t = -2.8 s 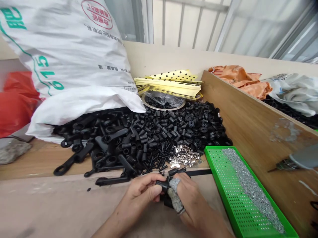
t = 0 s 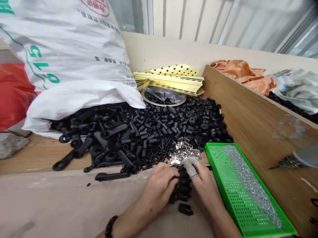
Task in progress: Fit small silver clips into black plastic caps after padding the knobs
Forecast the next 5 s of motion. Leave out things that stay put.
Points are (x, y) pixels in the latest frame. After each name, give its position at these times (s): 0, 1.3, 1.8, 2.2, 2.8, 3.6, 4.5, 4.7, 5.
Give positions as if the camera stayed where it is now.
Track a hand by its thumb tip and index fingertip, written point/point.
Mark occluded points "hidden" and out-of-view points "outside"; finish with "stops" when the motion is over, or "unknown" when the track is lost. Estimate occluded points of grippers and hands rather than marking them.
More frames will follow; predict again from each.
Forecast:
black plastic cap: hidden hidden hidden hidden hidden (167, 173) (168, 180) (169, 181) (169, 187)
left hand: (174, 177)/(179, 178) (163, 173)/(166, 172) (165, 174)/(164, 171) (166, 169)/(164, 164) (139, 166)/(146, 162) (166, 168)/(167, 166) (167, 179)/(168, 175) (167, 180)/(168, 176) (167, 185)/(171, 183)
right hand: (189, 167)/(188, 172) (175, 177)/(164, 173) (176, 179)/(164, 178) (173, 181)/(165, 179) (178, 178)/(171, 182) (179, 181)/(168, 176) (182, 189)/(174, 191) (184, 191)/(177, 192) (184, 199)/(176, 201)

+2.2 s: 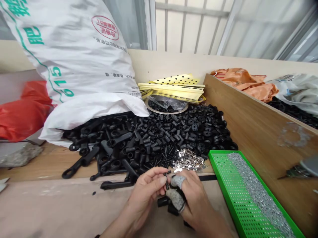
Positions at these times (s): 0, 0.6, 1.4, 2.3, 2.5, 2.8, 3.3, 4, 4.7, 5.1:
black plastic cap: hidden hidden (171, 183) (171, 190) (172, 191) (173, 197) (174, 201) (175, 203) hidden hidden
left hand: (169, 178)/(167, 173) (143, 175)/(149, 170) (169, 177)/(170, 175) (170, 188)/(171, 185) (170, 189)/(171, 186) (171, 195)/(174, 193) (172, 198)/(174, 196) (171, 206)/(175, 203) (162, 186)/(163, 185) (162, 186)/(167, 184)
right hand: (177, 191)/(169, 188) (181, 188)/(174, 192) (183, 191)/(171, 185) (186, 199)/(177, 201) (188, 202)/(181, 203) (188, 210)/(180, 213) (187, 213)/(179, 218) (185, 207)/(177, 206) (192, 193)/(185, 195) (193, 191)/(187, 193)

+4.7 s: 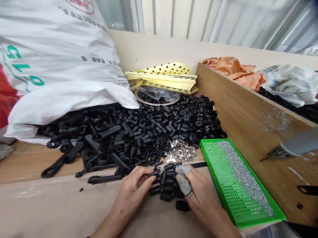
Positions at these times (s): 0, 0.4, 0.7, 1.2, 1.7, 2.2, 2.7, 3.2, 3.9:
left hand: (153, 176)/(155, 176) (154, 176)/(159, 173) (153, 167)/(153, 172) (157, 160)/(159, 164) (161, 160)/(158, 165) (163, 163)/(161, 166) (166, 160)/(162, 164) (171, 155)/(167, 157) (176, 142)/(175, 145)
right hand: (183, 180)/(177, 183) (184, 178)/(178, 181) (184, 178)/(178, 180) (185, 176)/(179, 177) (186, 175)/(180, 177) (186, 172)/(183, 176) (187, 171)/(184, 174) (188, 169)/(182, 169) (192, 161)/(188, 162)

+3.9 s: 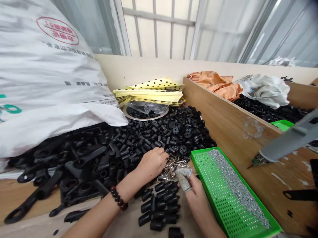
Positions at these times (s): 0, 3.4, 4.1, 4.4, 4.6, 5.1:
thin black pin with silver clip: hidden (179, 175) (178, 176) (173, 184) (166, 192) (172, 184)
left hand: (167, 158)/(166, 161) (174, 166)/(173, 167) (175, 180)/(177, 173) (173, 184)/(176, 187) (165, 191)/(165, 191) (135, 160)/(137, 158)
right hand: (182, 179)/(178, 180) (187, 180)/(183, 185) (186, 179)/(181, 186) (181, 187)/(176, 192) (175, 193)/(167, 194) (178, 188)/(172, 182)

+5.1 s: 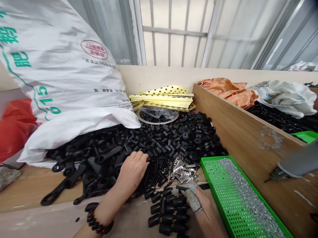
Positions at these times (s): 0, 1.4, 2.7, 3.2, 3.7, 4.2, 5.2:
black plastic cap: hidden (175, 231) outside (181, 197) (186, 190) stops
left hand: (147, 161)/(148, 160) outside outside outside/(157, 224) outside outside outside
right hand: (188, 192)/(181, 187) outside outside (199, 220)/(191, 224) (201, 211)/(194, 212) (204, 232)/outside outside

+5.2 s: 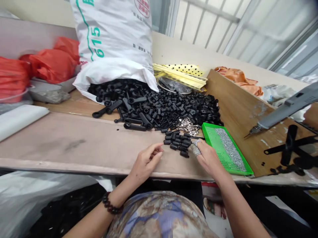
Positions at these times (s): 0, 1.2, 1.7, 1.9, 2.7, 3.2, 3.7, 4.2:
thin black pin with silver clip: hidden hidden hidden hidden hidden hidden (188, 120) (194, 124)
right hand: (198, 150)/(194, 152) (193, 135)/(189, 136) (200, 137)/(193, 135) (203, 137)/(196, 134) (196, 135)/(189, 131) (196, 134)/(189, 130) (191, 133)/(187, 127) (197, 133)/(194, 129)

